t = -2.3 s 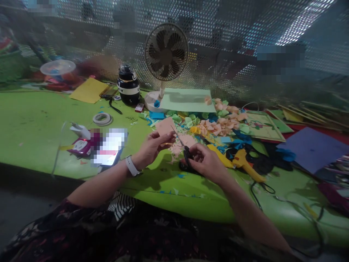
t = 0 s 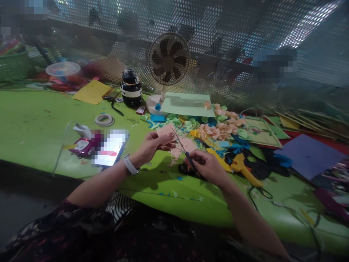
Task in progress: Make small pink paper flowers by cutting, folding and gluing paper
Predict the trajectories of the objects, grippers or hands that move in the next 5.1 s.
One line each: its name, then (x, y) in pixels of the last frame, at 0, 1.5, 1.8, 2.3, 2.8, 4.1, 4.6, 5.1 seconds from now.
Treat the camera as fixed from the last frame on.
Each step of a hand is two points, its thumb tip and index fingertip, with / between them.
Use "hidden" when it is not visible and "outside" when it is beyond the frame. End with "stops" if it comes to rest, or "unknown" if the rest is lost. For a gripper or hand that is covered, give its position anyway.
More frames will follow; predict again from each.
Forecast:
black-handled scissors: (187, 155) (187, 155) (187, 155) (186, 155) (186, 156) (208, 148) (204, 142) (209, 145)
pink paper square: (166, 133) (168, 136) (168, 138) (167, 140) (167, 141) (167, 141) (148, 136) (151, 137)
left hand: (174, 135)/(174, 138) (177, 138)/(175, 143) (176, 138)/(174, 139) (173, 134)/(170, 138) (172, 134)/(171, 134) (170, 134)/(171, 128) (155, 131)/(153, 126) (167, 139)/(168, 134)
right hand: (181, 162)/(187, 163) (181, 162)/(187, 164) (180, 162)/(187, 164) (180, 162)/(187, 165) (181, 162)/(186, 165) (199, 143)/(201, 150) (206, 146)/(209, 148) (201, 164)/(200, 169)

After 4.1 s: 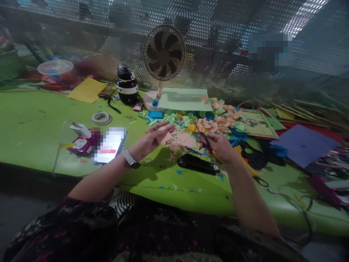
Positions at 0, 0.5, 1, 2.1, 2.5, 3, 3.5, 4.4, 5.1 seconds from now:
pink paper square: (166, 136) (147, 132) stops
left hand: (167, 129)/(169, 122) (153, 127)/(151, 122) (165, 134)/(166, 129) (181, 144)/(182, 143) (180, 142)/(178, 143) (181, 152)/(178, 151) (178, 146)/(175, 146) (180, 144)/(179, 145) (181, 147)/(180, 147)
right hand: (197, 137)/(199, 143) (205, 140)/(208, 142) (200, 156)/(198, 162) (186, 146)/(188, 148) (182, 150)/(184, 150) (186, 151)/(180, 149) (187, 153)/(185, 154) (187, 142)/(186, 137) (188, 139)/(186, 143)

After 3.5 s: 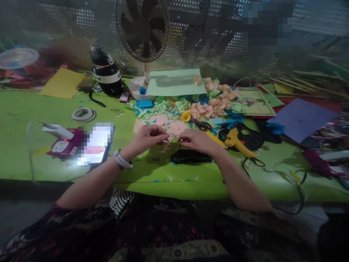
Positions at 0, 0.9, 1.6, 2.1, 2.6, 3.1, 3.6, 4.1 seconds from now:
thin pink paper strip: (173, 138) (173, 131) (173, 133) (168, 132) (167, 126) (169, 129) stops
blue-handled quilling needle tool: hidden hidden hidden (185, 136) (188, 125) (175, 132) stops
left hand: (169, 137)/(167, 137) (171, 135)/(170, 136) (172, 138)/(173, 138) (168, 131)/(167, 131) (165, 126)/(166, 126) (167, 132)/(167, 128) stops
right hand: (181, 143)/(179, 144) (179, 131)/(177, 126) (179, 128)/(178, 132) (185, 140)/(186, 139) (187, 127)/(187, 124) (178, 135)/(174, 133) stops

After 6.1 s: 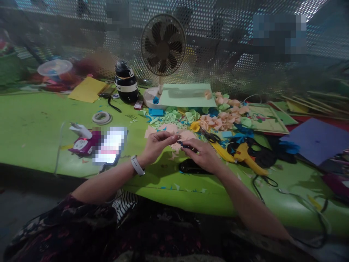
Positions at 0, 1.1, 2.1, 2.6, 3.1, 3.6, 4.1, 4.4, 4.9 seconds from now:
thin pink paper strip: (179, 138) (179, 139) (172, 135) (171, 133) (175, 134) stops
blue-handled quilling needle tool: (185, 146) (186, 144) (179, 147) (177, 143) (181, 141) stops
left hand: (179, 137)/(177, 138) (180, 140)/(178, 140) (174, 131)/(169, 137) (173, 131)/(168, 136) (173, 132)/(172, 133) (173, 133)/(174, 133) (172, 132)/(172, 132) (172, 132)/(171, 130) (173, 133)/(172, 128)

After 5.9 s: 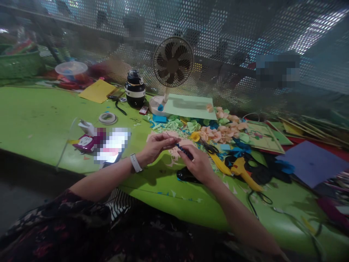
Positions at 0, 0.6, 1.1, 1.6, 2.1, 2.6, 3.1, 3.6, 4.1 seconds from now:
thin pink paper strip: (177, 142) (175, 139) (181, 147) (186, 146) (187, 145) (186, 146) (179, 142) (181, 145) (181, 145)
blue-handled quilling needle tool: (184, 151) (198, 144) (191, 152) (202, 146) (205, 145) (205, 145) (192, 150) stops
left hand: (176, 140)/(173, 142) (171, 131)/(170, 137) (180, 145)/(178, 148) (182, 151)/(183, 152) (183, 150)/(184, 150) (183, 151)/(183, 151) (177, 142)/(176, 141) (180, 146)/(178, 147) (180, 147)/(178, 148)
right hand: (180, 152)/(178, 149) (193, 148)/(190, 147) (177, 154)/(176, 155) (187, 144)/(187, 145) (191, 142)/(191, 143) (190, 142)/(190, 143) (185, 145)/(188, 157) (184, 148)/(188, 160) (183, 149)/(188, 161)

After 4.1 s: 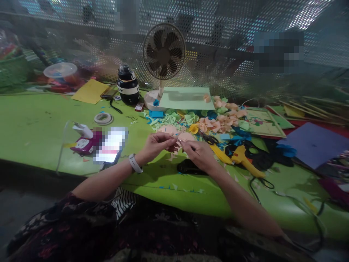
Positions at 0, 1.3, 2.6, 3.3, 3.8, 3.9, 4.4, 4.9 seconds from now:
left hand: (177, 141)/(176, 142) (173, 136)/(170, 140) (174, 138)/(171, 138) (174, 138)/(171, 139) (174, 138)/(170, 140) (174, 138)/(171, 139) (172, 135)/(171, 135) (172, 134)/(170, 134)
right hand: (181, 143)/(187, 154) (177, 145)/(174, 141) (179, 145)/(175, 142) stops

